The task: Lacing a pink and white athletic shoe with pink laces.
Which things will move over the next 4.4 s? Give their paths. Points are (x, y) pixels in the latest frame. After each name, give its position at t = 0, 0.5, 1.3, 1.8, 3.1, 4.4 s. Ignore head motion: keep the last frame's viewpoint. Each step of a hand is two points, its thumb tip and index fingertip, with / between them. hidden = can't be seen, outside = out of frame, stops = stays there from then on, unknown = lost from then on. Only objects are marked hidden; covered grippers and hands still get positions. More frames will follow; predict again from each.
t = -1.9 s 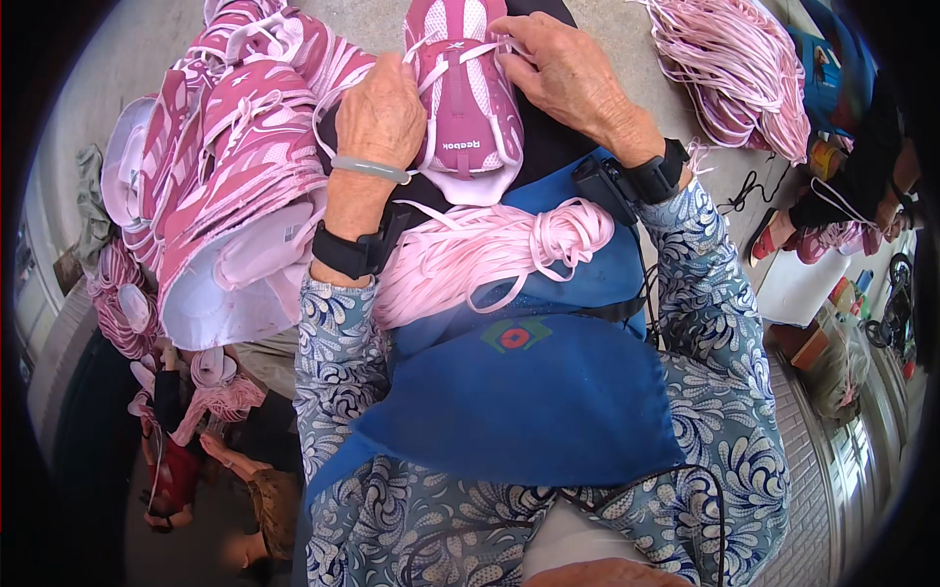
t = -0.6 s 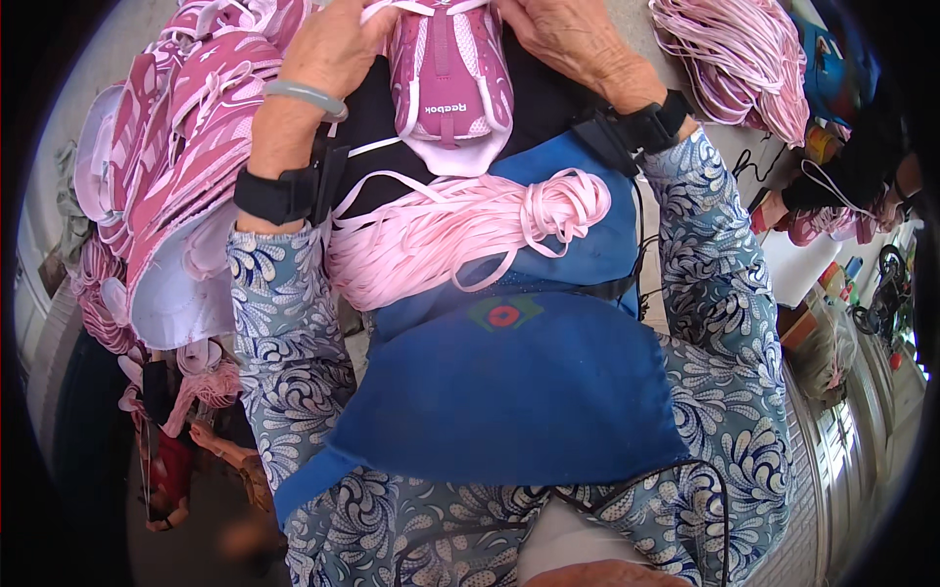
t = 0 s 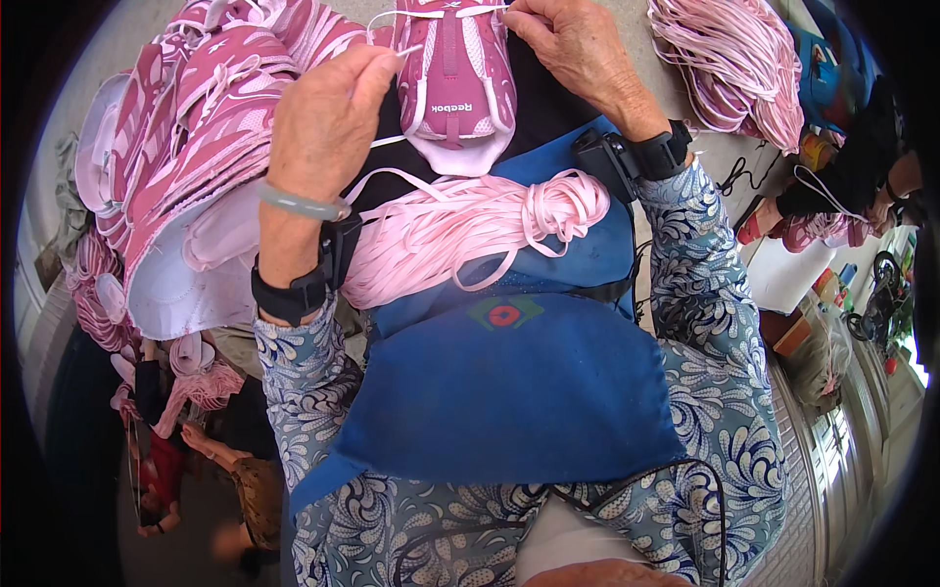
pink and white shoe upper: (454, 70) (455, 72) (452, 73) (455, 75) (465, 63) (491, 71)
pink shoelace: (449, 13) (448, 15) (442, 15) (449, 16) (457, 27) (487, 25)
left hand: (387, 53)/(384, 60) (404, 32)/(397, 46) (406, 5)/(403, 14) (426, 10)/(414, 17) (425, 61)/(418, 22) (478, 35)/(467, 41)
right hand: (519, 16)/(521, 17) (496, 5)/(517, 14) (490, 1)/(516, 20) (491, 0)/(516, 20) (513, 65)/(498, 25) (520, 55)/(505, 32)

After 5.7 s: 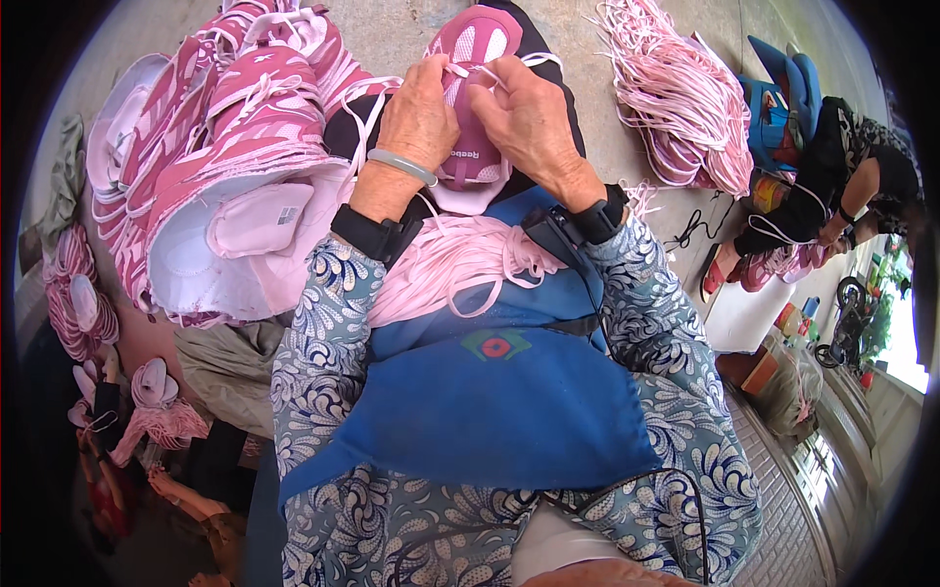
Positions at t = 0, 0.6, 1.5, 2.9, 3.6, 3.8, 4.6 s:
pink and white shoe upper: (470, 103) (464, 102) (462, 105) (488, 141) (483, 107) (473, 106) (473, 103)
pink shoelace: (463, 69) (456, 70) (457, 71) (575, 196) (495, 154) (483, 148) (441, 173)
left hand: (447, 97)/(442, 60) (435, 81)/(442, 68) (443, 92)/(445, 72) (574, 361)/(561, 362) (461, 62)/(447, 61) (431, 65)/(424, 74) (468, 112)/(475, 123)
right hand: (467, 91)/(478, 87) (466, 97)/(481, 90) (464, 96)/(479, 88) (590, 217)/(565, 234) (516, 240)/(497, 251) (515, 234)/(494, 247) (456, 288)/(459, 269)

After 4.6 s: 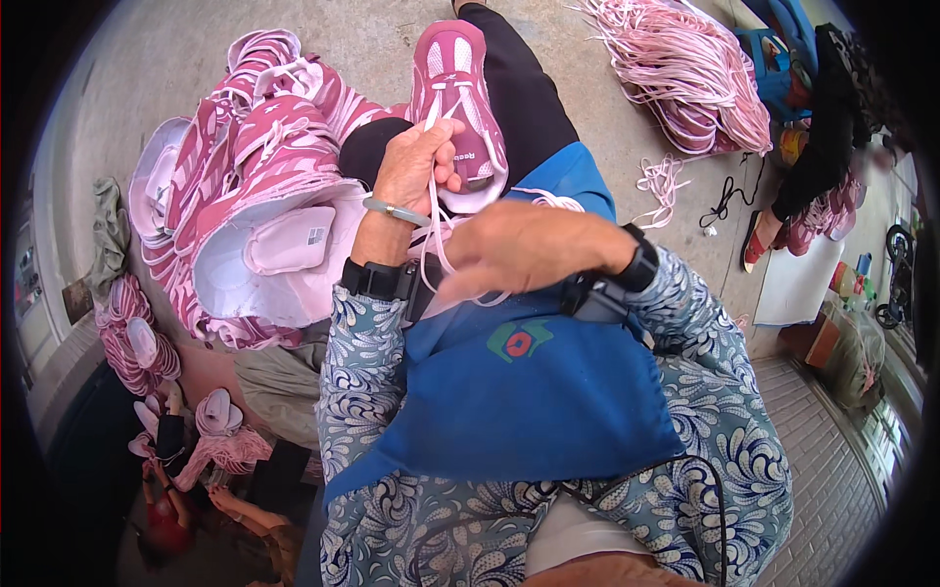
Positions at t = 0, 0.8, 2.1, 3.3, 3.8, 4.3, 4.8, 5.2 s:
pink shoelace: (435, 176) (440, 127) (433, 123) (413, 121) (456, 140) (449, 103) (454, 97) (462, 93)
left hand: (451, 118)/(463, 127) (447, 160)/(442, 173) (404, 151)/(412, 180) (363, 143)/(367, 187) (469, 184)/(458, 228) (351, 211)/(388, 258) (134, 403)/(154, 427) (157, 526)/(153, 517)
right hand: (460, 275)/(466, 259) (466, 80)/(464, 67) (483, 78)/(483, 70) (480, 95)/(480, 83) (486, 109)/(494, 109) (534, 108)/(526, 128) (578, 88)/(573, 97) (587, 81)/(586, 95)

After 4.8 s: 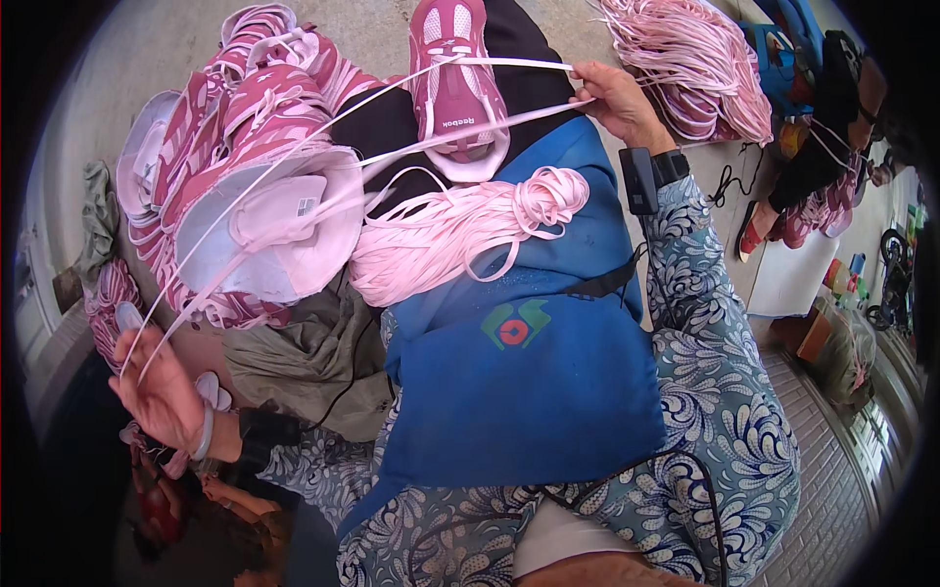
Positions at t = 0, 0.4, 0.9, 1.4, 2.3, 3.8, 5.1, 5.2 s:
left hand: (116, 386)/(137, 411) (145, 516)/(141, 506) (377, 103)/(380, 79) (415, 90)/(409, 107) (401, 88)/(395, 97) (410, 64)/(406, 66) (425, 89)/(415, 74) (419, 90)/(422, 67)
right hand: (579, 64)/(573, 72) (588, 59)/(586, 72) (562, 106)/(587, 124) (572, 109)/(574, 102) (527, 107)/(522, 93) (485, 67)/(492, 56) (482, 92)/(497, 72) (495, 87)/(498, 73)

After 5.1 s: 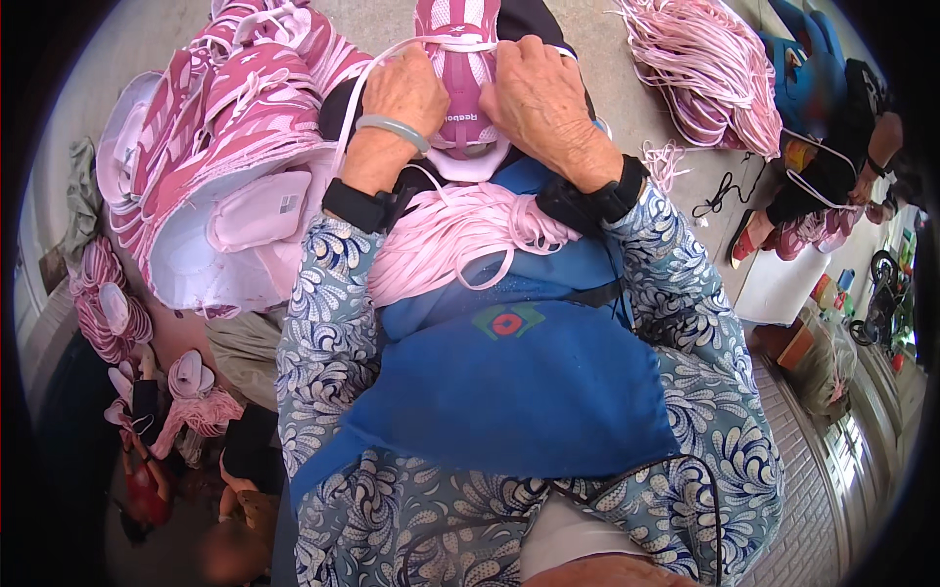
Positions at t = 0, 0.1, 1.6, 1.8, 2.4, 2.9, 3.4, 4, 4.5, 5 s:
pink and white shoe upper: (461, 76) (463, 80) (460, 59) (453, 61) (465, 55) (424, 81) (449, 106) (480, 107) (483, 96) (478, 96)
pink shoelace: (458, 44) (462, 47) (418, 48) (446, 47) (429, 46) (405, 68) (523, 121) (581, 155) (554, 138) (507, 171)
left hand: (427, 76)/(417, 58) (421, 76)/(425, 51) (458, 82)/(454, 59) (456, 77)/(450, 51) (462, 71)/(456, 54) (456, 87)/(474, 120) (647, 279)/(645, 273) (523, 183)/(518, 196) (450, 46)/(445, 46) (436, 42)/(425, 41)
right hand: (489, 84)/(507, 63) (504, 79)/(508, 63) (461, 74)/(453, 59) (447, 119)/(456, 120) (472, 64)/(485, 55) (426, 254)/(450, 268) (650, 144)/(599, 197) (642, 260)/(614, 283) (636, 292)/(599, 305) (549, 380)/(527, 366)

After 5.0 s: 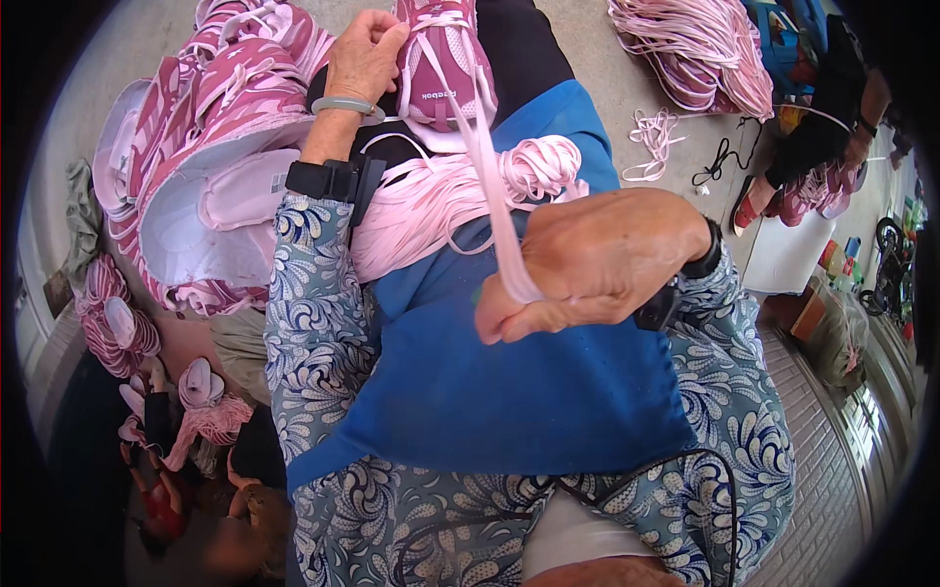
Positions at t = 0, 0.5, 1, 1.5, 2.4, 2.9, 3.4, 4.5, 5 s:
pink and white shoe upper: (439, 62) (440, 57) (440, 53) (439, 63) (439, 61) (425, 49) (441, 54) (440, 63) (440, 63)
pink shoelace: (476, 132) (431, 159) (435, 56) (442, 60) (446, 71) (488, 77) (446, 26) stops
left hand: (402, 22)/(393, 23) (454, 62)/(460, 71) (446, 72)/(450, 101) (456, 85)/(453, 120) (451, 91)/(448, 146) (617, 143)/(558, 220) (131, 333)/(163, 346) (390, 50)/(391, 40) (380, 49)/(383, 44)
right hand: (527, 341)/(506, 330) (460, 280)/(469, 246) (493, 30)/(490, 14) (462, 24)/(468, 17) (482, 75)/(488, 41) (471, 41)/(439, 71) (585, 40)/(576, 46) (579, 124)/(555, 108) (585, 60)/(578, 72)

